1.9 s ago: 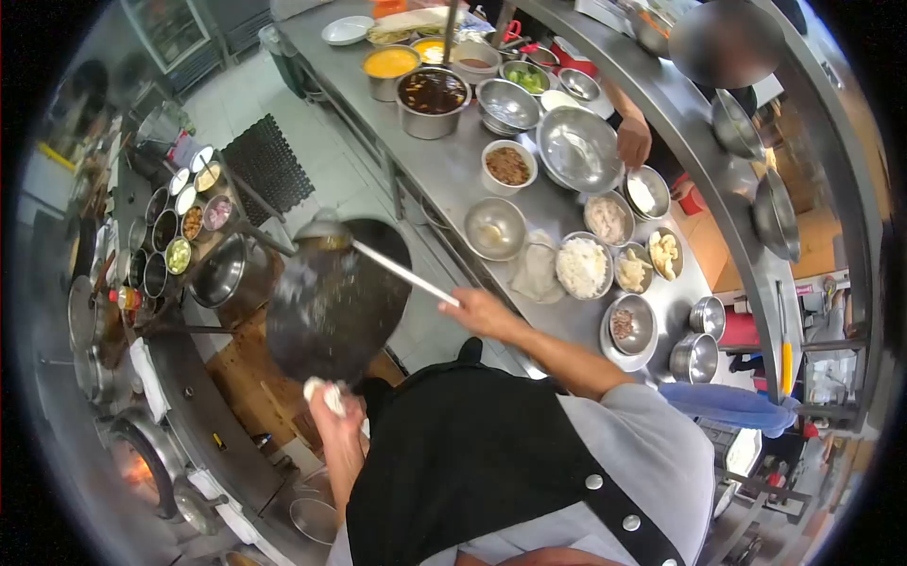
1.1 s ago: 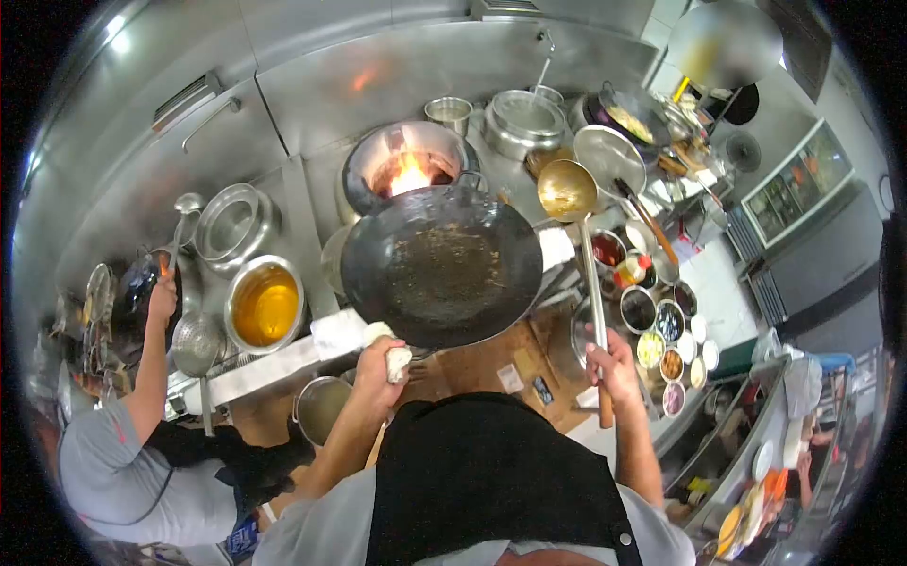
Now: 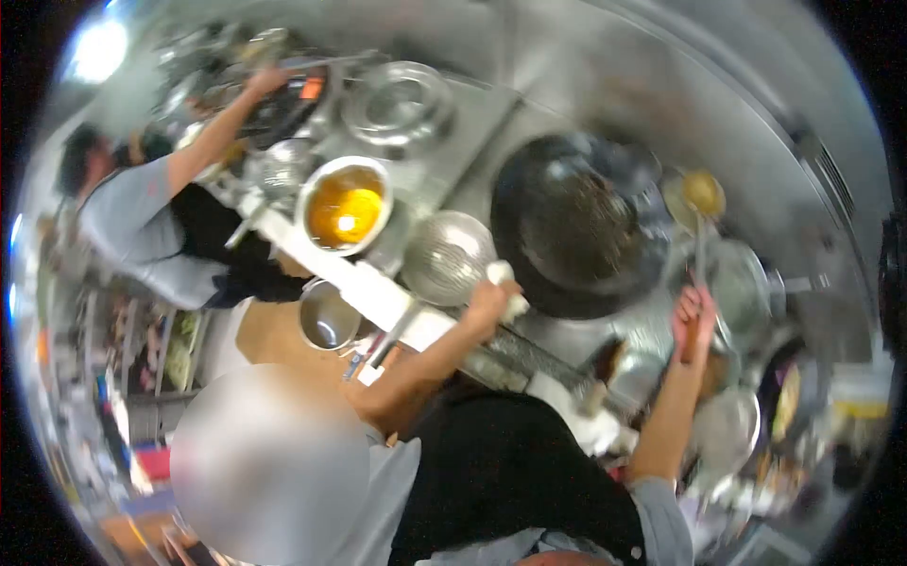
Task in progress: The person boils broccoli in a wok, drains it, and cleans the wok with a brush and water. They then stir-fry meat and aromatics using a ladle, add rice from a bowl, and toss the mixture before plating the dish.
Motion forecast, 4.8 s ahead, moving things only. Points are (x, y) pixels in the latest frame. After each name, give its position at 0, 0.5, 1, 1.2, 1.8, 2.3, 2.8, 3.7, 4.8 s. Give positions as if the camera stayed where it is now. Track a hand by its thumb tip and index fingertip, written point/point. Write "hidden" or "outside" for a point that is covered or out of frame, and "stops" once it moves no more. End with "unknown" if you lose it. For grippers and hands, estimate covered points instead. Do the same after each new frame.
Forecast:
long steel ladle with wooden grip: (700, 252) (691, 324) (736, 322) (715, 323) (615, 224) (717, 303) (711, 345) (730, 314) (527, 275)
small white folded cloth: (506, 287) (506, 292) (513, 290) (510, 299) (383, 353) (421, 349) (518, 340) (448, 353) (475, 298)
left hand: (514, 290)/(511, 292) (522, 286)/(515, 285) (525, 290)/(524, 285) (526, 292)/(521, 289) (403, 360)/(404, 344) (439, 362)/(428, 349) (504, 354)/(513, 336) (456, 336)/(461, 326) (486, 276)/(500, 295)
right hand: (702, 289)/(692, 274) (680, 377)/(684, 357) (728, 332)/(724, 337) (706, 352)/(703, 358) (607, 270)/(598, 263) (705, 318)/(713, 322) (703, 372)/(696, 383) (721, 328)/(719, 332) (579, 399)/(612, 379)

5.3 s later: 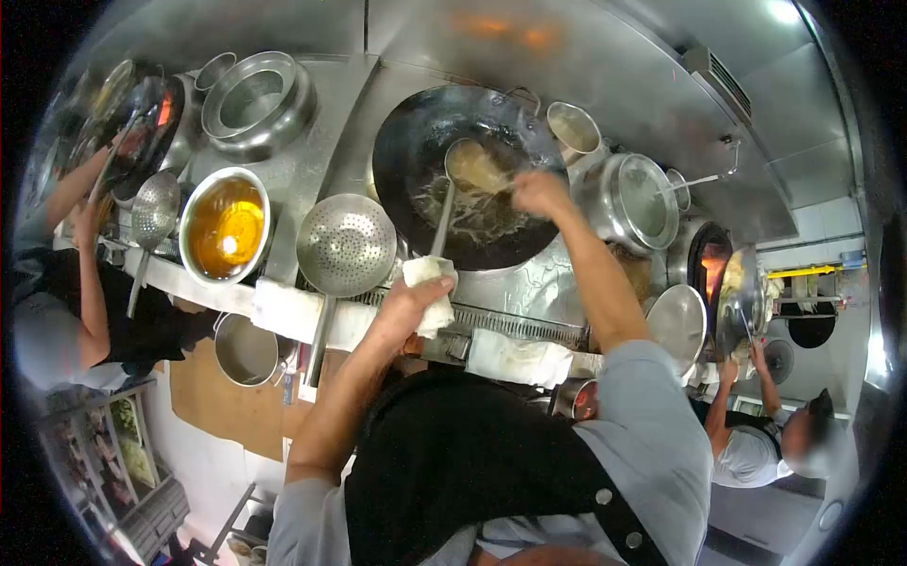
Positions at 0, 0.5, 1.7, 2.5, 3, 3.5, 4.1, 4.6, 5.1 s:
long steel ladle with wooden grip: (445, 219) (443, 229) (420, 212) (375, 211) (337, 298) stops
small white folded cloth: (431, 290) (405, 279) (408, 285) (349, 315) (339, 375) (411, 289) (396, 236) stops
bamboo wok brush: (490, 175) (473, 151) (479, 145) (547, 202) (456, 231) (474, 163) (430, 221) (469, 210) (506, 222)
left hand: (447, 280)/(449, 281) (409, 255)/(429, 256) (426, 274)/(424, 267) (349, 323)/(345, 305) (354, 383)/(341, 368) (398, 268)/(405, 276) (408, 239)/(387, 229) (417, 244)/(383, 240) (413, 235)/(380, 239)
right hand: (511, 206)/(512, 190) (499, 180)/(498, 163) (502, 185)/(499, 172) (571, 230)/(571, 216) (462, 252)/(470, 235) (475, 177)/(482, 177) (448, 245)/(451, 227) (438, 206)/(448, 201) (500, 215)/(502, 211)

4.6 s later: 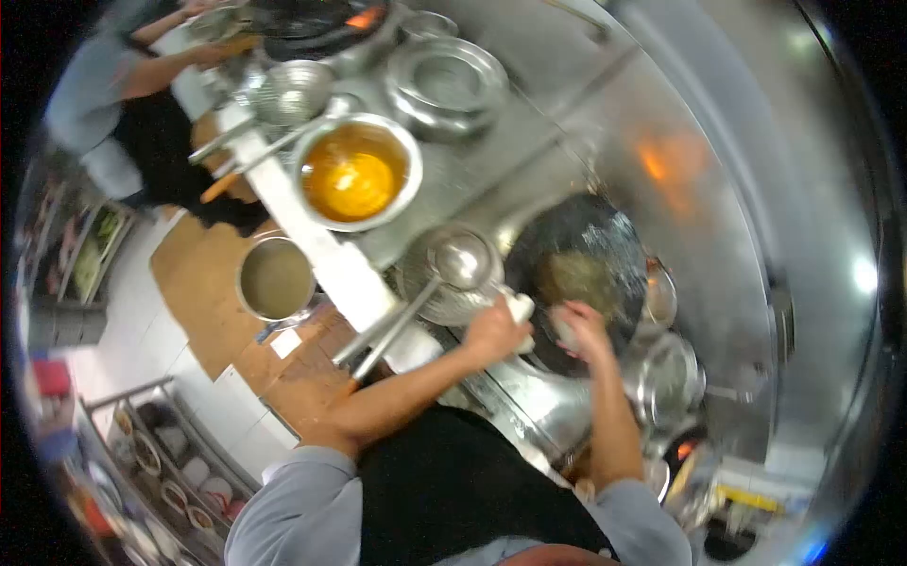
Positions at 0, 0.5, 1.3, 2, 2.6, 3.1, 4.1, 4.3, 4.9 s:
black wok: (577, 283) (575, 284) (576, 284) (578, 287) (578, 285) (577, 285) (589, 291) (593, 289) (600, 296)
small white folded cloth: (519, 314) (520, 312) (518, 315) (518, 315) (519, 315) (516, 314) (519, 329) (519, 322) (525, 337)
bamboo wok brush: (565, 320) (573, 342) (569, 322) (619, 310) (599, 348) (611, 256) (618, 248) (549, 279) (562, 324)
left hand: (529, 327)/(499, 303) (535, 321)/(497, 299) (532, 326)/(502, 304) (525, 331)/(500, 315) (525, 330)/(499, 314) (525, 329)/(498, 312) (529, 330)/(526, 321) (528, 328)/(524, 324) (536, 334)/(530, 331)
right hand: (561, 309)/(564, 306) (583, 339)/(585, 335) (572, 348)/(578, 341) (628, 327)/(635, 330) (606, 350)/(611, 349) (613, 283)/(623, 275) (614, 279)/(617, 274) (555, 313)/(557, 301) (566, 357)/(563, 349)

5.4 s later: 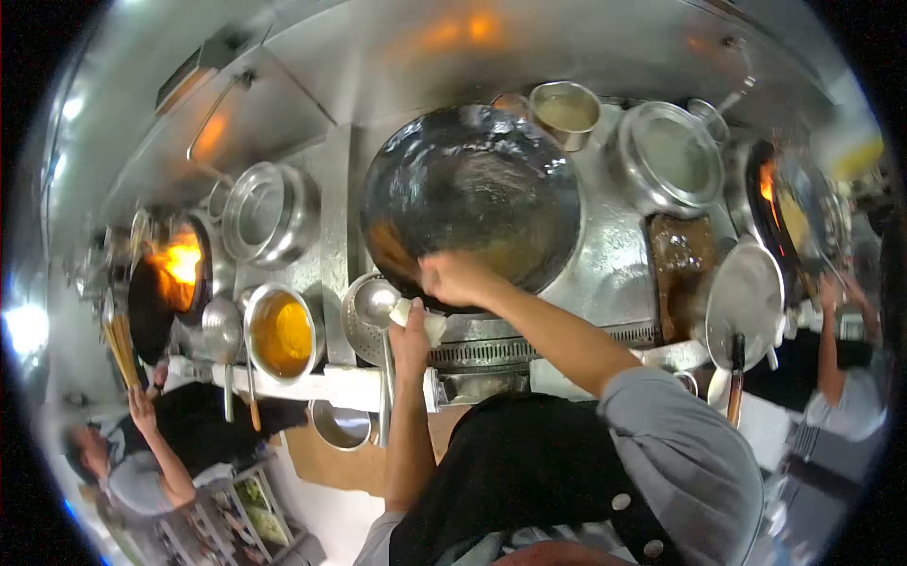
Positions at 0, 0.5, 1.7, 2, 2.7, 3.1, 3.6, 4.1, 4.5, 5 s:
black wok: (471, 209) (476, 214) (477, 205) (521, 206) (472, 211) stops
small white folded cloth: (418, 320) (434, 329) (385, 300) (448, 356) (436, 345) (475, 382) stops
bamboo wok brush: (398, 256) (597, 169) (642, 205) (488, 187) (409, 252) (426, 232) (424, 239) (402, 229) (418, 211) (445, 266)
left hand: (417, 303)/(423, 308) (439, 317)/(441, 314) (395, 297)/(374, 283) (469, 362)/(429, 342) (434, 332)/(426, 332) (476, 380)/(471, 368) (469, 381)/(468, 371) stops
right hand: (430, 277)/(431, 274) (610, 267)/(624, 243) (662, 273)/(670, 242) (500, 259)/(493, 249) (424, 292)/(418, 264) (421, 265)/(430, 255) (438, 269)/(441, 256) (410, 258)/(412, 245) (416, 246)/(425, 233) (446, 287)/(452, 264)

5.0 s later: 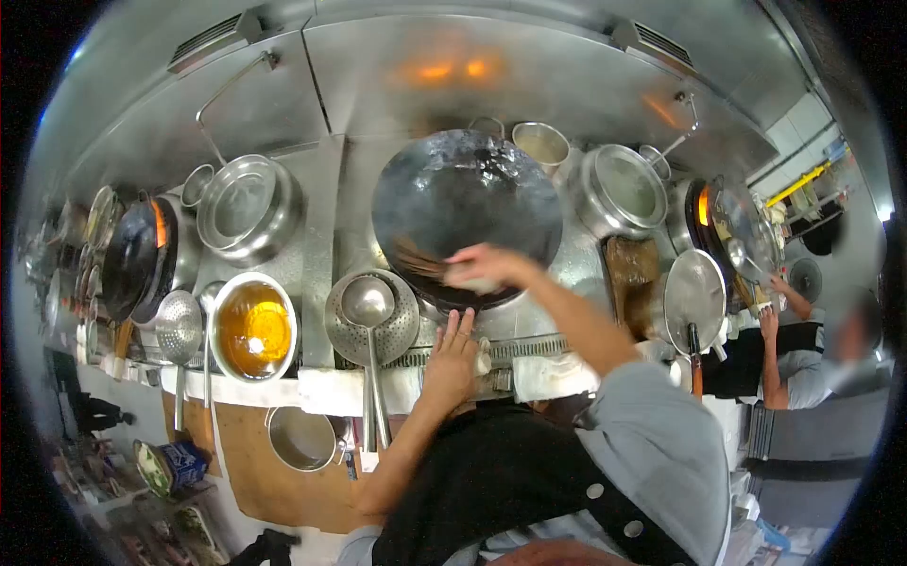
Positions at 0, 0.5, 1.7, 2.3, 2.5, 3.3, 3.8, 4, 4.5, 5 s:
small white folded cloth: (482, 359) (482, 359) (492, 319) (428, 492) (435, 547) outside outside outside outside outside
bamboo wok brush: (435, 267) (498, 280) (569, 308) (574, 319) stops
left hand: (473, 364)/(474, 349) (482, 369)/(480, 344) (485, 331)/(486, 312) (450, 498)/(435, 490) outside outside outside outside outside outside
right hand: (453, 273)/(453, 258) (533, 270)/(525, 259) (574, 336)/(579, 324) (506, 441)/(504, 435) (515, 444)/(513, 442) (425, 552)/(424, 543) (404, 554)/(405, 544) (394, 545)/(394, 535) outside outside

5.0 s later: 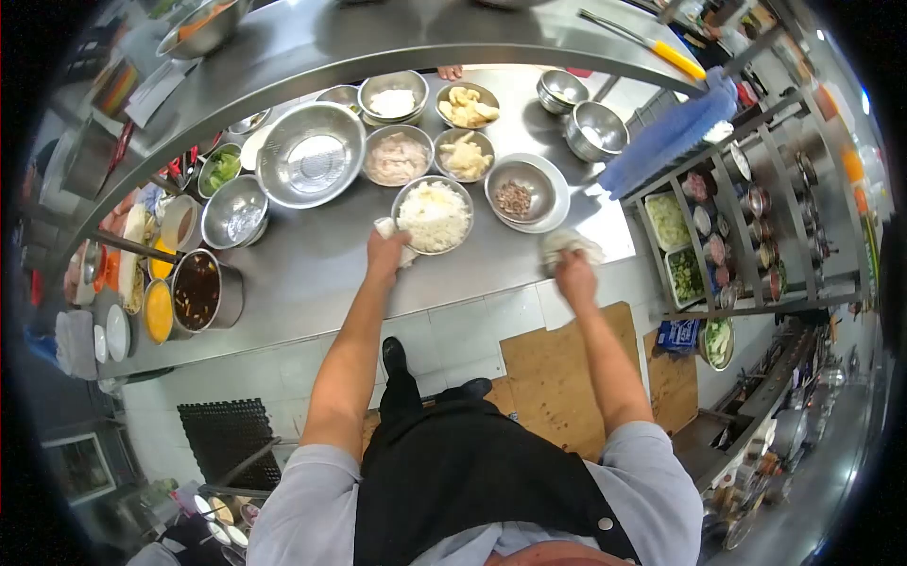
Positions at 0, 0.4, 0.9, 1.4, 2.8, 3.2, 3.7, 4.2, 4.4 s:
small white folded cloth: (394, 239) (315, 301) (255, 336) (276, 355) outside outside outside outside outside
grey wiping rag: (570, 250) (594, 212) (588, 217) (588, 217) hidden hidden hidden hidden hidden
steel bowl of white rice: (432, 215) (352, 277) (280, 298) (284, 284) hidden hidden hidden hidden hidden
steel bowl of chopped meat: (520, 192) (520, 191) (483, 227) (348, 248) hidden hidden hidden hidden hidden
white round plate: (533, 195) (528, 192) (473, 234) (373, 240) hidden hidden hidden hidden hidden
left hand: (407, 235)/(401, 225) (325, 299)/(321, 282) (263, 330)/(257, 315) (278, 348)/(281, 338) outside outside outside outside outside
right hand: (559, 268)/(560, 255) (559, 209)/(559, 209) (513, 250)/(515, 248) (430, 256)/(437, 244) outside outside outside outside outside

